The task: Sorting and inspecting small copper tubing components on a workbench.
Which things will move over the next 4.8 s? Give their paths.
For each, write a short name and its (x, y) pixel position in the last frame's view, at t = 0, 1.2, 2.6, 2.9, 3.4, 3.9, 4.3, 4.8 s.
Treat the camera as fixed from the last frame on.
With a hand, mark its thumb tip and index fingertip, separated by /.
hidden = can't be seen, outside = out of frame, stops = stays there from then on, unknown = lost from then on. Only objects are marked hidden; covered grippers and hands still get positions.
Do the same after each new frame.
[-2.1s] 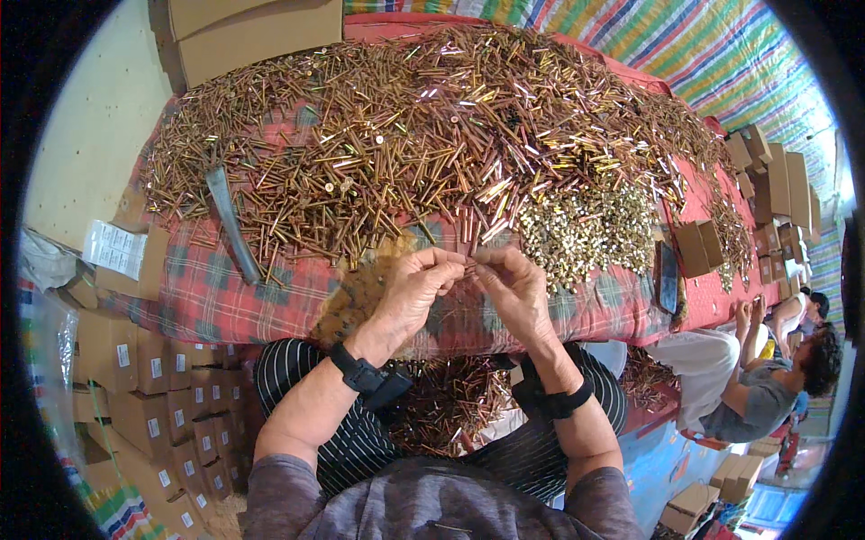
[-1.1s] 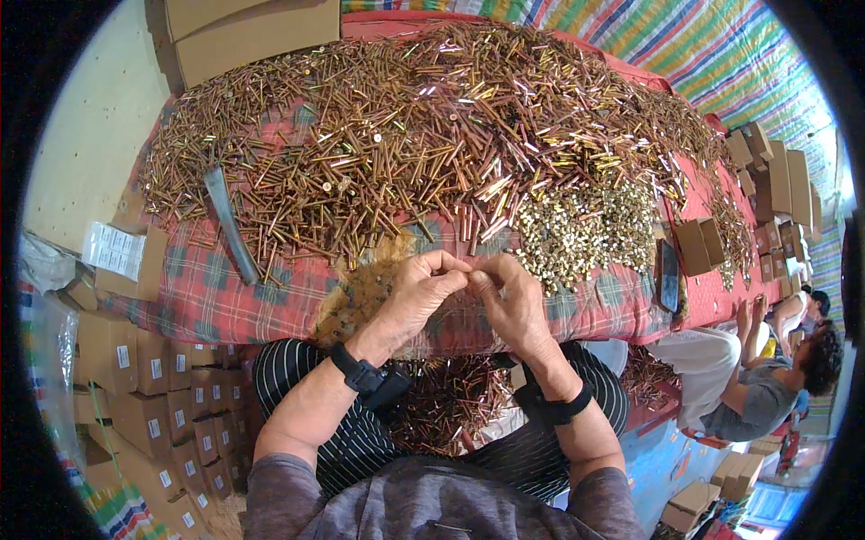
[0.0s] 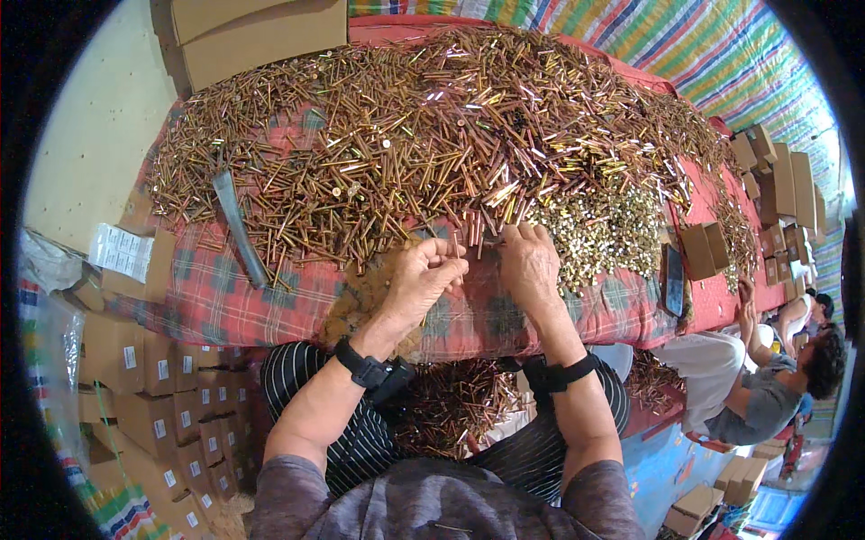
long brass-colored screw: (456, 248) (483, 259) (467, 267) (470, 265) (472, 269) (476, 279) (474, 278) hidden
copper tube sleeve: (497, 243) (513, 257) hidden hidden hidden hidden hidden hidden
left hand: (466, 263)/(463, 256) (461, 263)/(459, 256) (462, 268)/(463, 267) (463, 267)/(464, 266) (463, 269)/(464, 268) (470, 277)/(470, 274) (474, 281)/(474, 277) (439, 290)/(426, 283)
right hand: (513, 251)/(508, 237) (513, 257)/(512, 248) (517, 255)/(521, 248) (515, 255)/(514, 249) (486, 271)/(486, 269) (486, 276)/(488, 277) (482, 279)/(483, 285) (513, 246)/(520, 238)

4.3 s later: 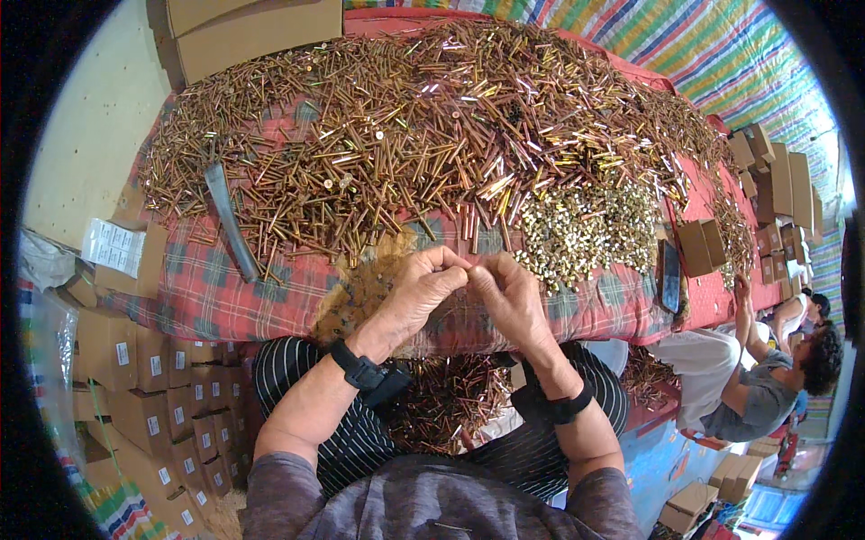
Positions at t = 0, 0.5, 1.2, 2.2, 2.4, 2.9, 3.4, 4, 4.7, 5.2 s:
long brass-colored screw: hidden hidden (462, 259) (472, 268) (464, 263) (469, 263) (466, 267) (463, 288) hidden hidden
long brass-colored screw: (426, 228) (426, 228) (426, 228) (426, 228) (426, 228) (426, 228) (426, 228) (426, 228) (455, 247) (476, 260)
copper tube sleeve: (474, 236) (474, 236) (474, 236) (474, 236) (474, 236) (474, 236) (474, 236) (474, 236) (492, 245) (504, 251)
left hand: (467, 275)/(467, 270) (432, 284)/(418, 276) (447, 247)/(445, 240) (462, 263)/(468, 267) (458, 260)/(463, 263) (458, 264)/(461, 263) (460, 268)/(459, 268) (471, 289)/(467, 288) (436, 241)/(440, 233) (473, 265)/(475, 264)
right hand: (475, 273)/(477, 279) (507, 239)/(514, 231) (497, 253)/(505, 243) (512, 254)/(518, 247) (512, 259)/(516, 243) (484, 263)/(481, 257) (474, 271)/(477, 266) (473, 272)/(481, 280) (486, 255)/(500, 228) (500, 251)/(508, 236)

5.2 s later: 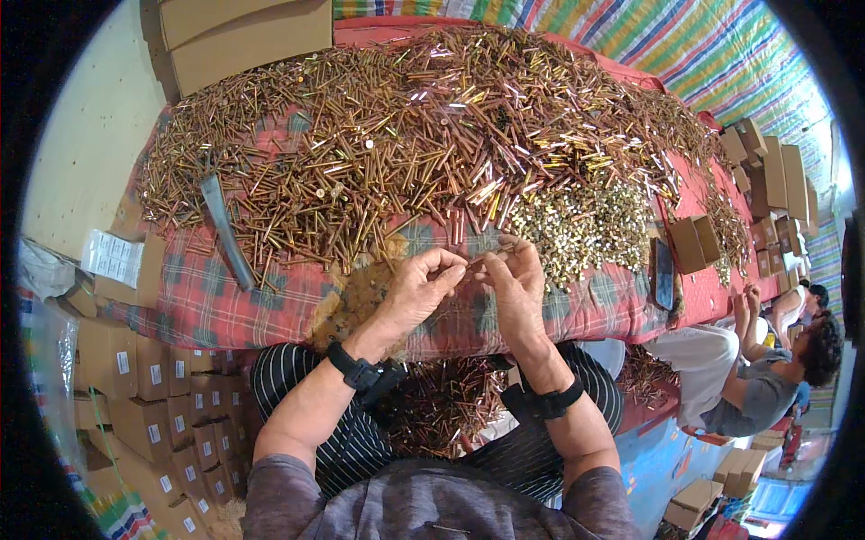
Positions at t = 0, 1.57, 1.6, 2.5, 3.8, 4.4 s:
long brass-colored screw: (466, 265) (450, 269) (453, 270) (454, 278) hidden hidden
left hand: (465, 269)/(466, 269) (448, 270)/(452, 269) (448, 270)/(452, 270) (449, 272)/(450, 274) (362, 192)/(348, 165) (350, 206)/(337, 178)
right hand: (490, 255)/(499, 240) (479, 261)/(472, 274) (478, 262)/(472, 274) (467, 276)/(465, 273) (437, 231)/(450, 234) (370, 194)/(371, 166)

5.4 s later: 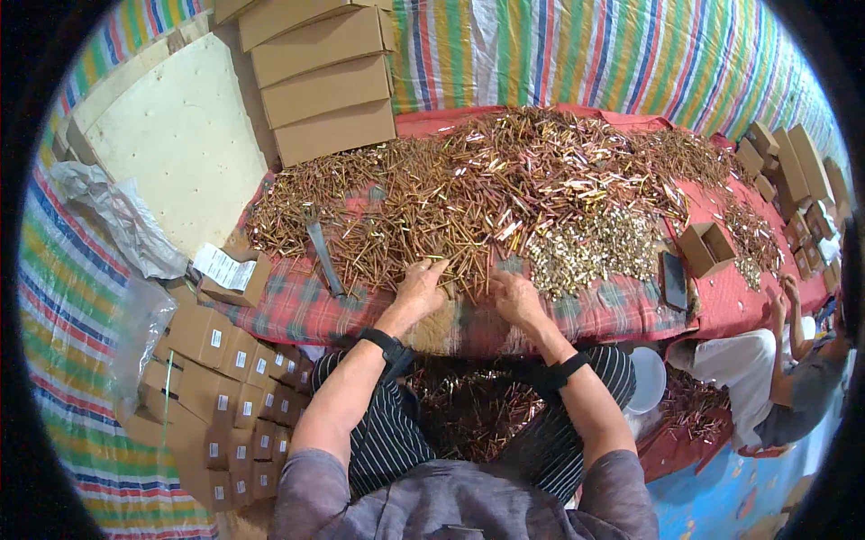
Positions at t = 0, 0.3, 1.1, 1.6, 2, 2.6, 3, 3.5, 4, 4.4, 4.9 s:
left hand: (436, 290)/(446, 257) (437, 287)/(443, 264) (482, 310)/(478, 303) (488, 309)/(485, 301) (494, 307)/(488, 303) (489, 295)/(489, 297) (481, 296)/(487, 294) (489, 294)/(493, 296) (494, 295)/(503, 291) (495, 300)/(500, 297) (487, 304)/(489, 303)
right hand: (501, 287)/(496, 275) (510, 286)/(512, 283) (525, 205)/(537, 195) (516, 207)/(529, 183) (497, 239)/(506, 210) (526, 263)/(529, 264) (520, 280)/(519, 276) (525, 267)/(527, 260) (526, 277)/(524, 271) (511, 296)/(510, 295) (531, 300)/(531, 297)

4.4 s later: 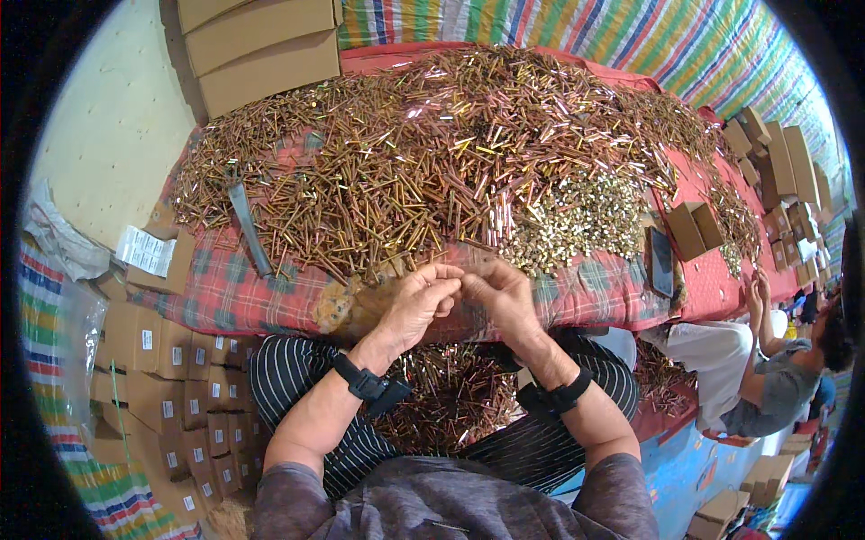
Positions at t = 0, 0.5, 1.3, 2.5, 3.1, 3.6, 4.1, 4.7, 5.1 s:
long brass-colored screw: (461, 278) (453, 279) (446, 271) (443, 288) (450, 288) (448, 287) (446, 293) (437, 296) (433, 291)
left hand: (454, 281)/(460, 275) (444, 283)/(446, 280) (437, 270)/(437, 268) (441, 286)/(440, 286) (448, 293)/(448, 294) (445, 290)/(440, 293) (440, 288)/(440, 291) (429, 293)/(431, 293) (430, 293)/(432, 292)
right hand: (474, 275)/(472, 272) (496, 272)/(496, 269) (453, 269)/(452, 269) (462, 291)/(453, 278) (460, 292)/(458, 278) (458, 286)/(457, 277) (454, 295)/(457, 290) (441, 292)/(452, 298) (439, 291)/(453, 293)

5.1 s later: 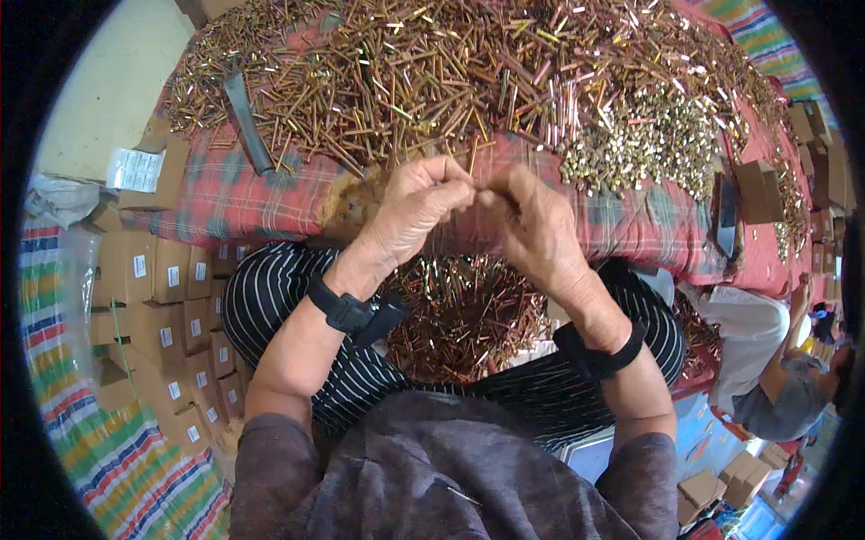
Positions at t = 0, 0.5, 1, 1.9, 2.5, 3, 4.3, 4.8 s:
long brass-colored screw: hidden hidden (470, 154) (482, 152) (485, 156) (493, 155) (487, 170) (497, 176)
copper tube sleeve: hidden hidden hidden (522, 156) (511, 162) (555, 146) hidden hidden
left hand: (472, 193)/(475, 191) (473, 174)/(470, 163) (476, 170)/(469, 152) (456, 146)/(444, 141) (466, 149)/(454, 142) (465, 154)/(453, 149) (475, 172)/(479, 168) (483, 173)/(485, 172)
right hand: (486, 191)/(502, 196) (510, 165)/(525, 169) (531, 147)/(537, 139) (547, 155)/(548, 151) (523, 171)/(527, 163) (548, 149)/(561, 130) (524, 162)/(524, 151) (511, 179)/(508, 164)

